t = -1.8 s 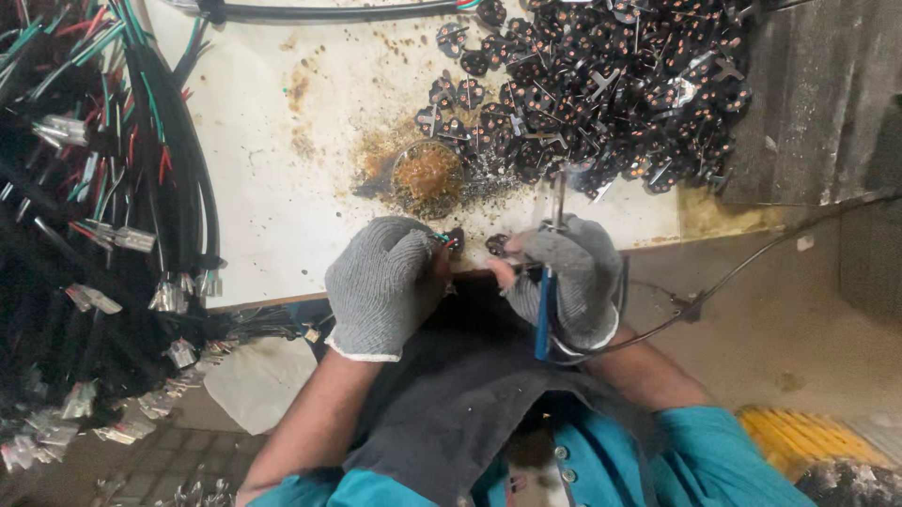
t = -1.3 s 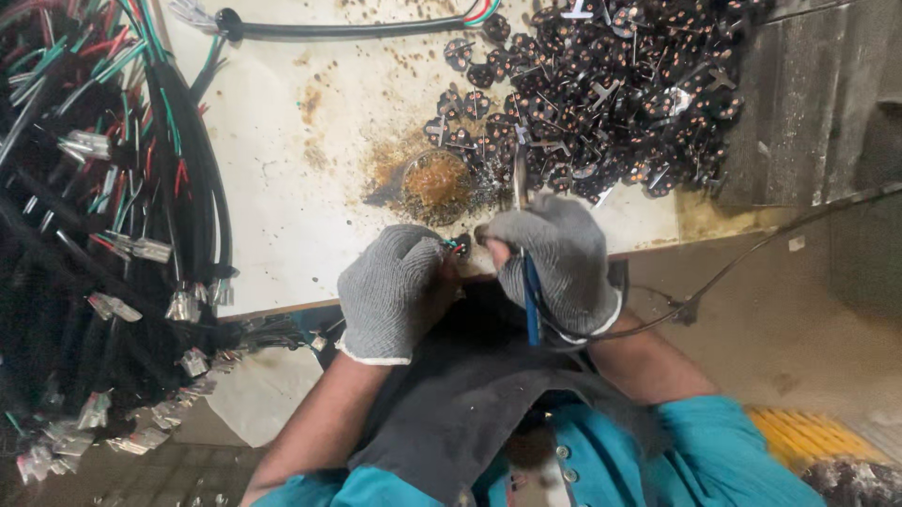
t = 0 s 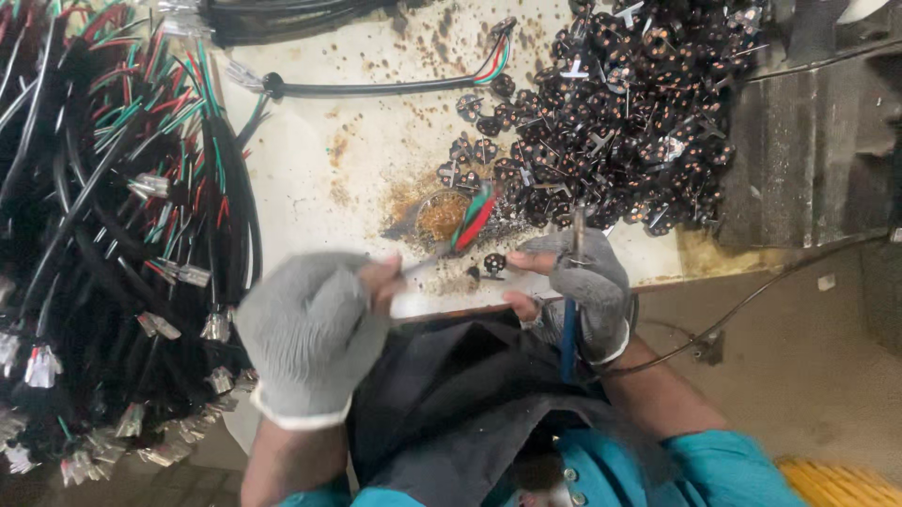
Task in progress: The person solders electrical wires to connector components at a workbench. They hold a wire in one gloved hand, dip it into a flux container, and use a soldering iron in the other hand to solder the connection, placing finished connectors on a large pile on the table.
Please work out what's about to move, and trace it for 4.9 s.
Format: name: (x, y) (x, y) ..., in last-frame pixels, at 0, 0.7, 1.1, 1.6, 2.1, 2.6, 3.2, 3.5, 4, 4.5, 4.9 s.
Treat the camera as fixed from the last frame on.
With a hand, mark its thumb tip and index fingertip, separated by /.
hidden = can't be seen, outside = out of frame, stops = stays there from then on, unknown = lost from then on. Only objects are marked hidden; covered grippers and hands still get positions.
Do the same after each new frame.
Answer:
blue-handled soldering iron: (575, 286) (527, 288) (531, 290) (535, 292) (538, 312) (551, 314) (542, 306) (545, 303) (547, 301) (547, 311) (546, 295)
black cable with colored wires: (345, 296) (342, 88) stops
black cable with colored wires: hidden (238, 200) (240, 204) (182, 298) (327, 344) (329, 343) (332, 346) (333, 346) (336, 344) (330, 347) (300, 346)
left hand: (401, 262)/(388, 259) (269, 263)/(229, 262) (255, 247)/(233, 242) (288, 329)/(292, 320) (466, 356)/(442, 330) (465, 331)/(460, 321) (468, 326)/(457, 324) (461, 316)/(449, 316) (465, 320)/(456, 317) (466, 333)/(457, 327) (421, 249)/(403, 258)
right hand: (502, 289)/(509, 257) (486, 291)/(505, 291) (490, 288)/(503, 282) (489, 301)/(499, 284) (480, 328)/(480, 321) (488, 320)/(492, 316) (480, 325)/(494, 313) (481, 326)/(494, 310) (483, 317)/(495, 310) (484, 322)/(492, 316) (500, 280)/(514, 280)

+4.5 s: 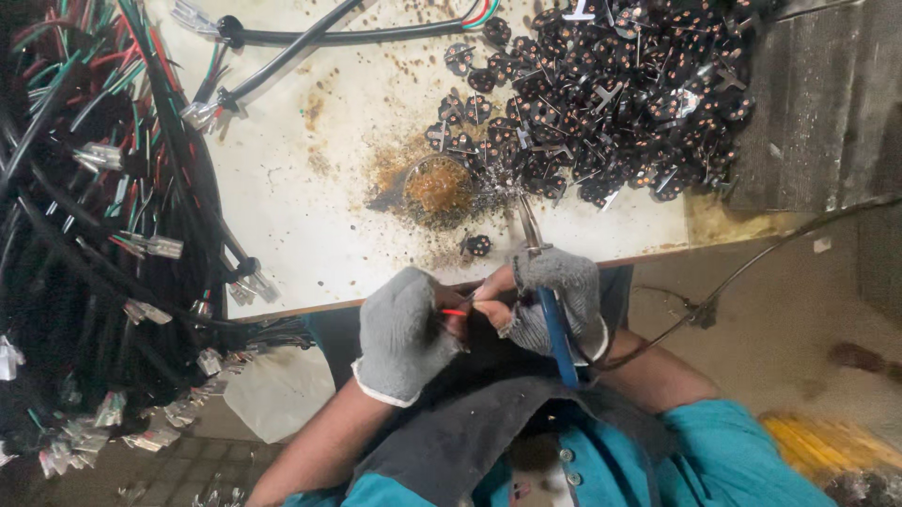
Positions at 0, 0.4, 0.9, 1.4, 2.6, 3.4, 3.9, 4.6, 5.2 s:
blue-handled soldering iron: (544, 284) (543, 268) (523, 272) (547, 305) (533, 326) (533, 331) (529, 325) (547, 289) (539, 255)
black cable with colored wires: (317, 328) (284, 328) (286, 328) (312, 328) (317, 325) stops
left hand: (459, 309)/(450, 304) (409, 222)/(391, 232) (402, 224)/(383, 233) (452, 282)/(434, 277) (448, 277)/(447, 270) (458, 280)/(453, 264) (456, 279)/(448, 266) (462, 269)/(446, 268) (461, 278)/(450, 270)
right hand: (478, 297)/(487, 291) (494, 253)/(509, 253) (490, 272)/(496, 267) (510, 335)/(518, 277) (516, 327)/(517, 314) (516, 347)/(520, 341) (514, 329)/(517, 319) (516, 302)/(519, 285) (492, 262)/(488, 246)

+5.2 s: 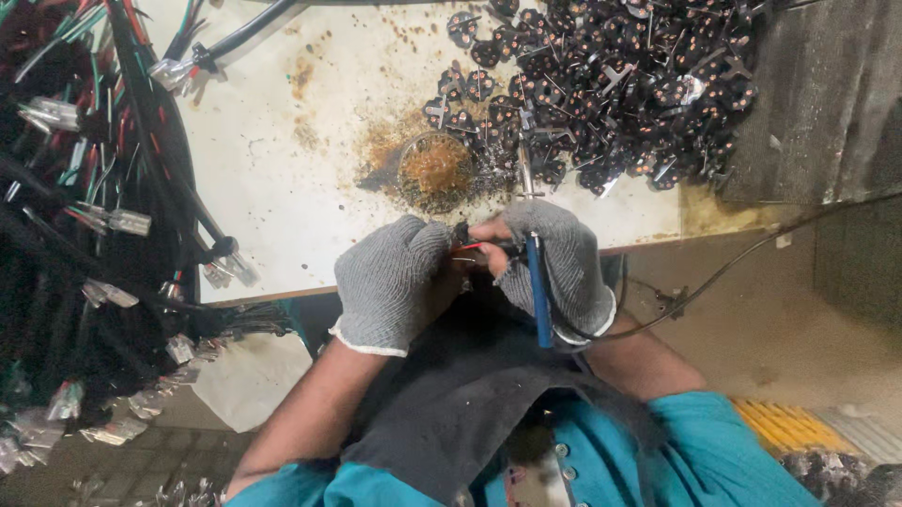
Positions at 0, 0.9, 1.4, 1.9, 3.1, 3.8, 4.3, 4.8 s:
blue-handled soldering iron: (534, 239) (542, 261) (540, 261) (563, 244) (553, 273) (506, 264) (503, 264) (529, 282)
black cable with colored wires: (306, 307) (308, 309) (305, 311) (269, 313) (311, 310) (300, 309) stops
round black connector disc: (464, 232) (458, 232) (450, 223) (336, 143) (490, 256) (462, 235) stops
left hand: (453, 262)/(442, 253) (455, 277)/(446, 273) (453, 293)/(451, 281) (389, 208)/(376, 211) (474, 321)/(465, 314) (441, 256)/(429, 257) (438, 258)/(431, 256) (444, 258)/(432, 251)
right hand: (486, 246)/(482, 229) (474, 277)/(486, 258) (477, 271)/(486, 267) (499, 233)/(505, 230) (485, 273)/(495, 249) (477, 255)/(473, 243) (478, 257)/(467, 242) (491, 308)/(486, 250)

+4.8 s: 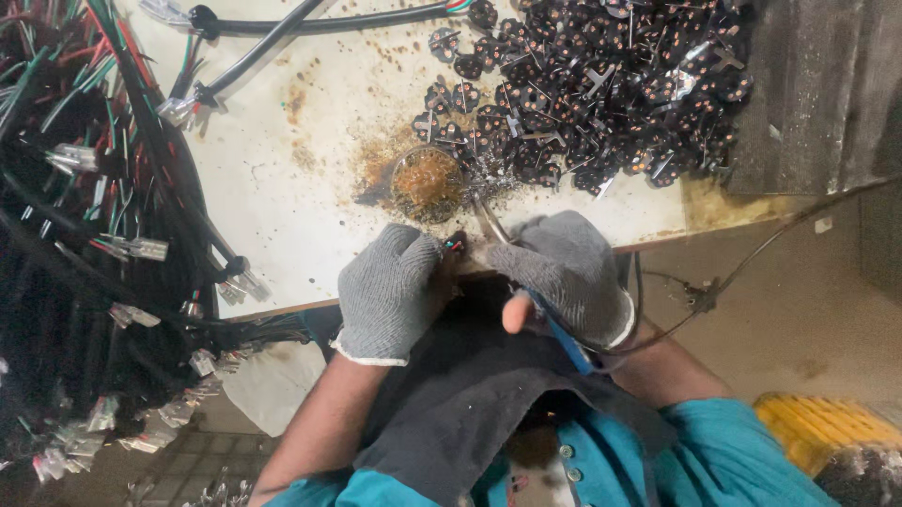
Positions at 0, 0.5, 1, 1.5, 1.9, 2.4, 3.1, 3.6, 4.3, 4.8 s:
blue-handled soldering iron: (530, 286) (529, 311) (523, 311) (532, 309) (526, 314) (523, 310) (607, 230) (537, 274) (494, 274) (528, 238)
round black connector disc: hidden hidden hidden hidden hidden hidden hidden (493, 256) (477, 217) (481, 229)
right hand: (493, 313)/(487, 256) (504, 313)/(498, 297) (507, 316)/(504, 305) (509, 304)/(504, 292) (508, 323)/(510, 308) (502, 314)/(501, 306) (559, 214)/(572, 200) (503, 257)/(498, 248) (471, 275)/(486, 247) (482, 239)/(495, 226)

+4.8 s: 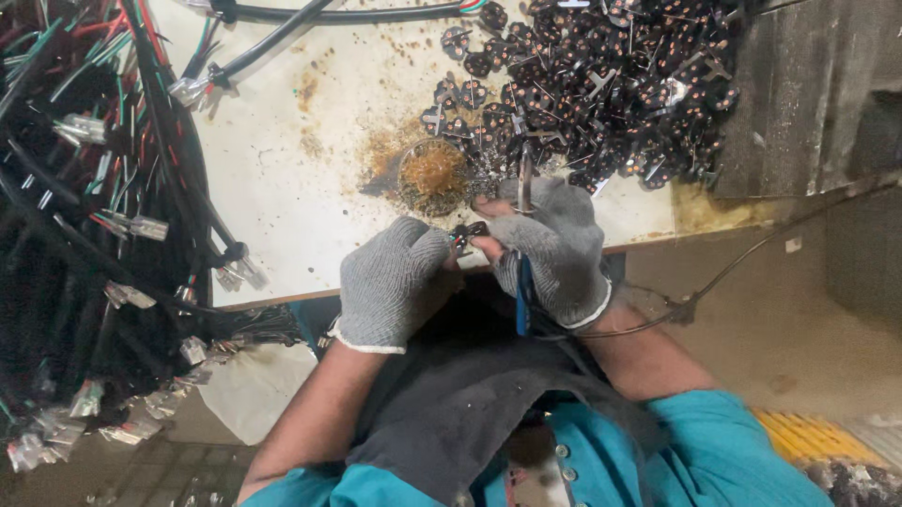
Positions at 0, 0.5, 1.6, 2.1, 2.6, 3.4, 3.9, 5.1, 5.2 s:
blue-handled soldering iron: (524, 239) (529, 239) (551, 276) (507, 254) (508, 260) (525, 263) (552, 242) (546, 261) (547, 261)
black cable with colored wires: (313, 310) (313, 308) (324, 310) hidden hidden hidden outside hidden hidden
black cable with colored wires: hidden hidden hidden hidden (191, 175) (281, 267) (358, 307) (322, 311) (325, 309)
round black connector disc: (459, 235) (463, 238) (503, 262) hidden hidden hidden hidden hidden hidden
left hand: (457, 274)/(437, 259) (459, 279)/(440, 265) (440, 284)/(423, 263) (441, 113)/(422, 1) (219, 210)/(174, 185) (289, 289)/(275, 265) (374, 332)/(390, 290) (452, 287)/(449, 281) (459, 286)/(449, 284)
right hand: (479, 240)/(493, 226) (478, 239)/(493, 231) (490, 271)/(484, 248) (482, 241)/(484, 236) (470, 257)/(476, 251) (474, 258)/(496, 252) (478, 258)/(506, 225) (480, 273)/(481, 264) (479, 279)/(485, 266)

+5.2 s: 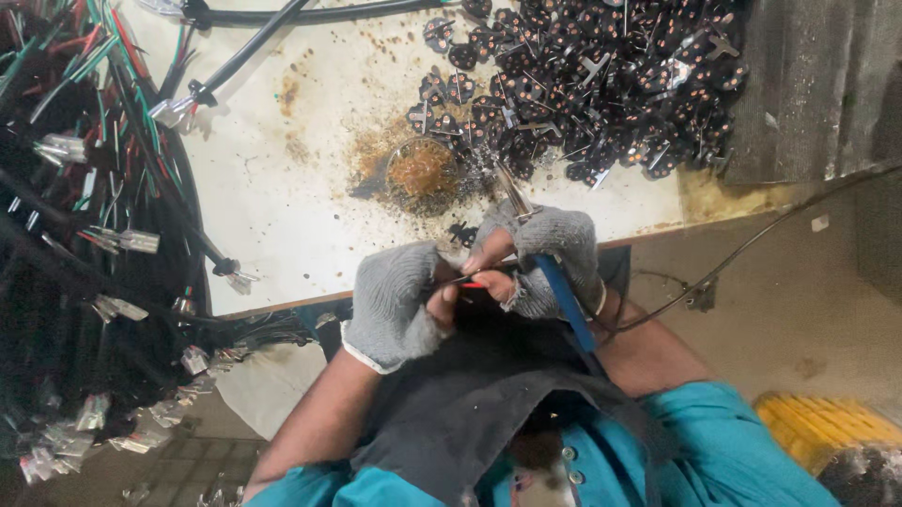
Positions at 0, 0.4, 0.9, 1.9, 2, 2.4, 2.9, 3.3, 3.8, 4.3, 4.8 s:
blue-handled soldering iron: (544, 258) (545, 252) (538, 252) (545, 253) (544, 269) (537, 251) (536, 262) (522, 259) (548, 305) (541, 318) (535, 321)
black cable with colored wires: (321, 315) (322, 306) (320, 308) (318, 309) (315, 312) (281, 322) (284, 319) (284, 321) (311, 319) stops
left hand: (457, 286)/(447, 284) (456, 290)/(456, 274) (450, 276)/(443, 276) (454, 289)/(450, 272) (457, 283)/(440, 281) (397, 207)/(382, 211) (406, 208)/(389, 214) (416, 233)/(404, 247) (452, 283)/(450, 269) stops
right hand: (475, 279)/(481, 265) (469, 271)/(477, 263) (465, 274)/(474, 260) (471, 269)/(484, 264) (473, 279)/(484, 273) (485, 233)/(506, 241) (488, 252)/(497, 255) (474, 253)/(486, 236) (504, 320)/(508, 280) (519, 313)/(505, 293) (515, 319)/(502, 302)

